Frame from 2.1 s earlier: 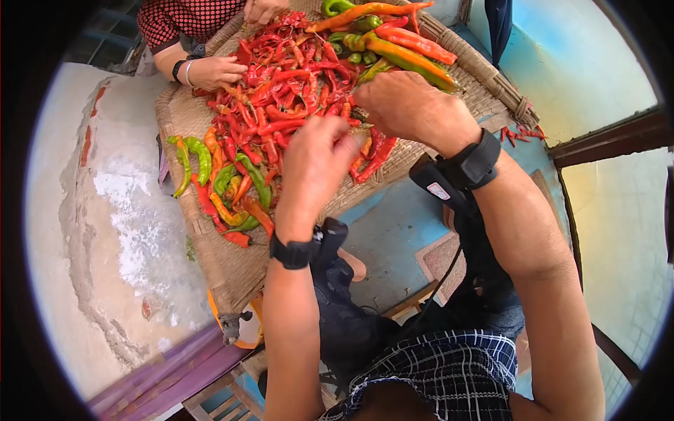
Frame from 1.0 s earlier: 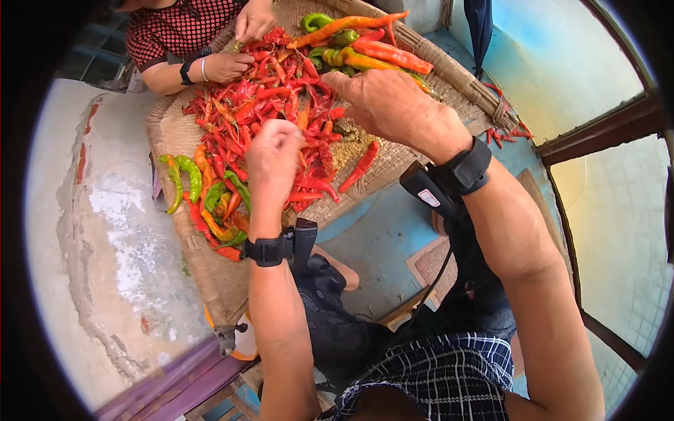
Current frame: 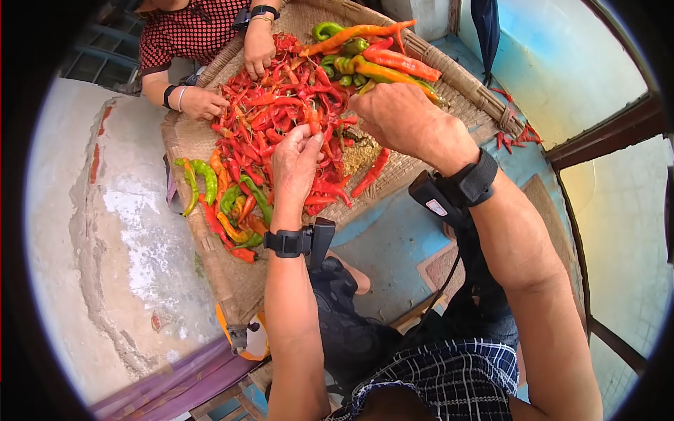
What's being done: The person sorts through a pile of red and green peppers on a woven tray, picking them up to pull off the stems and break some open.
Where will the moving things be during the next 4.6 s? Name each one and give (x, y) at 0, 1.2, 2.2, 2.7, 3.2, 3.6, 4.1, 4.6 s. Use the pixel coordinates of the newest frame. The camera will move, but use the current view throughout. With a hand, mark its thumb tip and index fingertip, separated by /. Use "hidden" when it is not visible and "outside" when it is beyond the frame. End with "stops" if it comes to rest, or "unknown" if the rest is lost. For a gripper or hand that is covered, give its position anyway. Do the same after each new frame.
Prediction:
orange-red pepper: (314, 122) (278, 132) hidden hidden hidden hidden hidden hidden
plump red pepper: hidden hidden hidden (277, 128) (329, 138) (338, 125) (336, 123) (328, 122)
left hand: (322, 133)/(321, 129) (278, 132)/(283, 131) (258, 142)/(245, 132) (284, 135)/(282, 132) (336, 151)/(331, 138) (268, 164)/(256, 159) (282, 170)/(270, 159) (236, 141)/(209, 138)
right hand: (372, 118)/(372, 117) (367, 148)/(363, 141) (307, 121)/(311, 109) (321, 122)/(323, 111) (355, 142)/(355, 138) (359, 134)/(358, 129) (356, 138)/(358, 127) (347, 138)/(354, 133)

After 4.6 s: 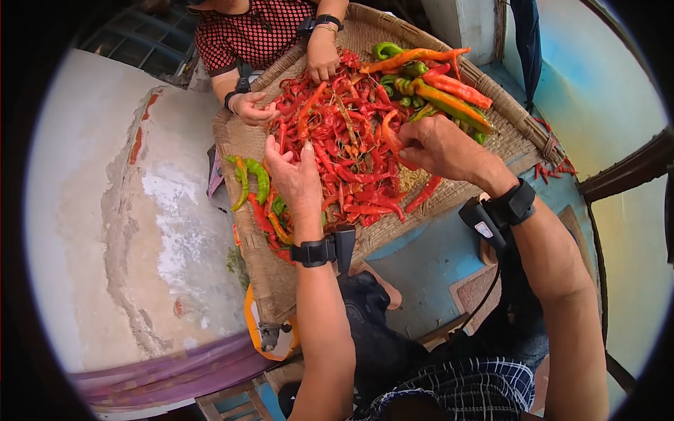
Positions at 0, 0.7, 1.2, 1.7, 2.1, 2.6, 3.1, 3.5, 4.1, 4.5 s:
bent red pepper: hidden (321, 139) (339, 142) (338, 147) (291, 140) hidden hidden hidden hidden hidden
slender red pepper: hidden hidden hidden hidden (357, 174) (350, 160) (384, 148) (286, 145) hidden hidden
left hand: (301, 144)/(272, 138) (323, 162)/(308, 143) (345, 143)/(345, 142) (360, 150)/(362, 142) (306, 157)/(288, 148) (352, 159)/(348, 162) (392, 166)/(390, 166) (299, 153)/(295, 152) (320, 165)/(314, 158) (369, 184)/(375, 170)
right hand: (409, 156)/(416, 151) (391, 151)/(390, 144) (400, 141)/(400, 138) (380, 158)/(382, 149) (404, 151)/(405, 149) (407, 147)/(408, 144) (386, 151)/(392, 154) (385, 149)/(390, 148) (396, 151)/(395, 147) (398, 156)/(397, 150)

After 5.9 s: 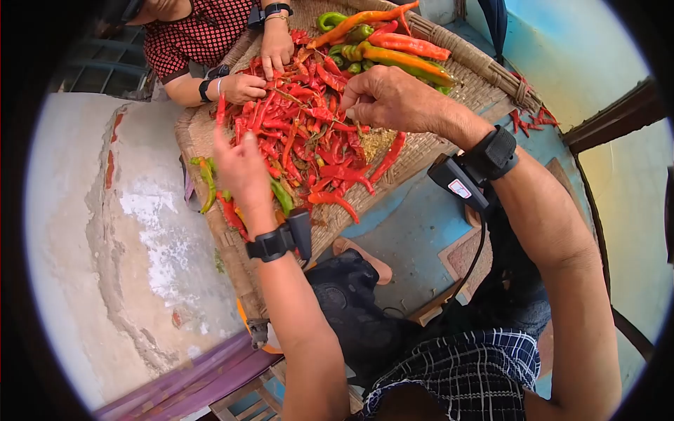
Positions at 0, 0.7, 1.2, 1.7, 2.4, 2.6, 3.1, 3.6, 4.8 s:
tapered red pepper: hidden hidden hidden hidden (322, 165) (251, 121) hidden hidden hidden
left hand: (247, 133)/(229, 129) (239, 124)/(222, 119) (335, 179)/(337, 167) (332, 173)/(331, 163) (306, 177)/(303, 178) (243, 141)/(243, 137) (361, 163)/(355, 155) (286, 133)/(280, 126) (331, 162)/(324, 157)
right hand: (352, 113)/(353, 108) (365, 93)/(365, 88) (379, 92)/(381, 90) (371, 96)/(371, 91) (355, 108)/(357, 103) (354, 113)/(355, 107) (355, 118)/(358, 113) (368, 111)/(366, 105) (343, 127)/(341, 121)

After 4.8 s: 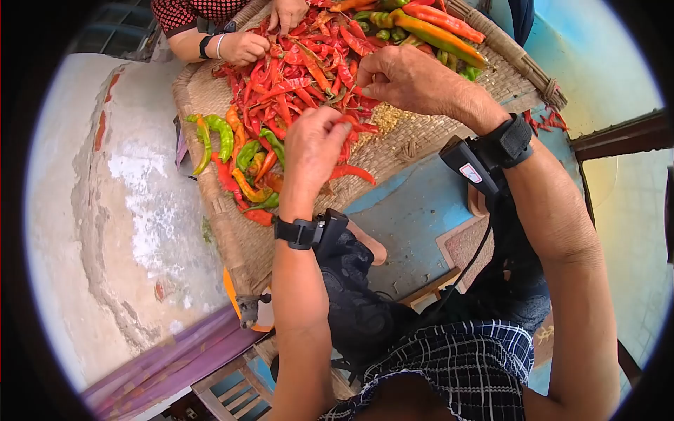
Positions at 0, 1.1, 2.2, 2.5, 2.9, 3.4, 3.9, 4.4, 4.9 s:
long red pepper: hidden (317, 82) (347, 70) (347, 70) (347, 70) (347, 70) (347, 70) hidden hidden
small curved yellow pepper: hidden hidden (354, 127) (354, 127) (354, 127) (355, 103) (307, 57) stops
left hand: (348, 128)/(339, 122) (318, 100)/(327, 102) (294, 74)/(295, 67) (372, 99)/(360, 70) (275, 75)/(259, 68) (354, 109)/(351, 96) (308, 93)/(295, 86) (294, 132)/(269, 125) (305, 119)/(274, 115)
right hand: (370, 90)/(368, 83) (383, 79)/(384, 72) (415, 72)/(413, 71) (403, 86)/(402, 85) (411, 81)/(407, 79) (406, 81)/(407, 80) (411, 75)/(412, 74) (406, 76)/(412, 78) (421, 89)/(418, 85)

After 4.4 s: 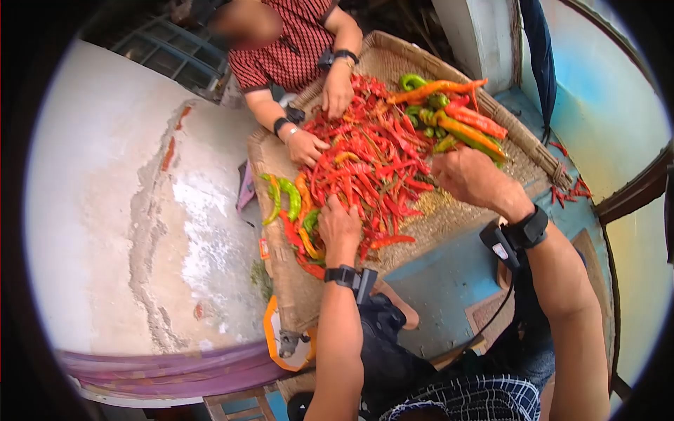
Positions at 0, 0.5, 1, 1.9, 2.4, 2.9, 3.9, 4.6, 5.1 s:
pale yellow dried pepper: hidden hidden hidden (373, 226) (373, 226) (359, 203) (343, 167) hidden hidden
wrinkled red pepper: hidden hidden hidden hidden hidden hidden (397, 185) (388, 195) (343, 161)
left hand: (354, 207)/(334, 199) (363, 197)/(337, 190) (397, 200)/(383, 179) (294, 221)/(286, 209) (277, 218)/(266, 209) (357, 201)/(356, 197) (392, 197)/(387, 192) (383, 194)/(375, 186) (352, 179)/(350, 173)
right hand: (442, 175)/(446, 175) (452, 185)/(451, 181) (445, 187)/(447, 184) (425, 191)/(426, 189) (434, 192)/(435, 188) (423, 196)/(426, 190) (432, 186)/(433, 184) stops

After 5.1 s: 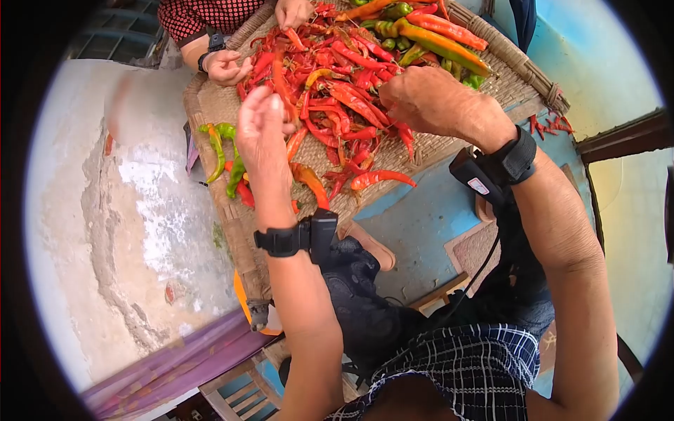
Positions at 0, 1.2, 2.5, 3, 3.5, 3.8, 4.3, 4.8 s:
brown shriveled pepper: hidden hidden hidden (332, 196) (332, 196) (332, 196) (325, 183) (312, 155)
left hand: (294, 102)/(291, 96) (343, 185)/(340, 168) (326, 148)/(325, 151) (297, 143)/(289, 136) (355, 184)/(346, 186) (259, 131)/(241, 119) (323, 187)/(320, 174) (331, 183)/(320, 179)
right hand: (402, 107)/(401, 105) (398, 111)/(400, 106) (372, 160)/(360, 151) (371, 141)/(372, 137) (344, 147)/(348, 147) (426, 222)/(430, 217) (402, 229)/(401, 219) (409, 224)/(406, 215)

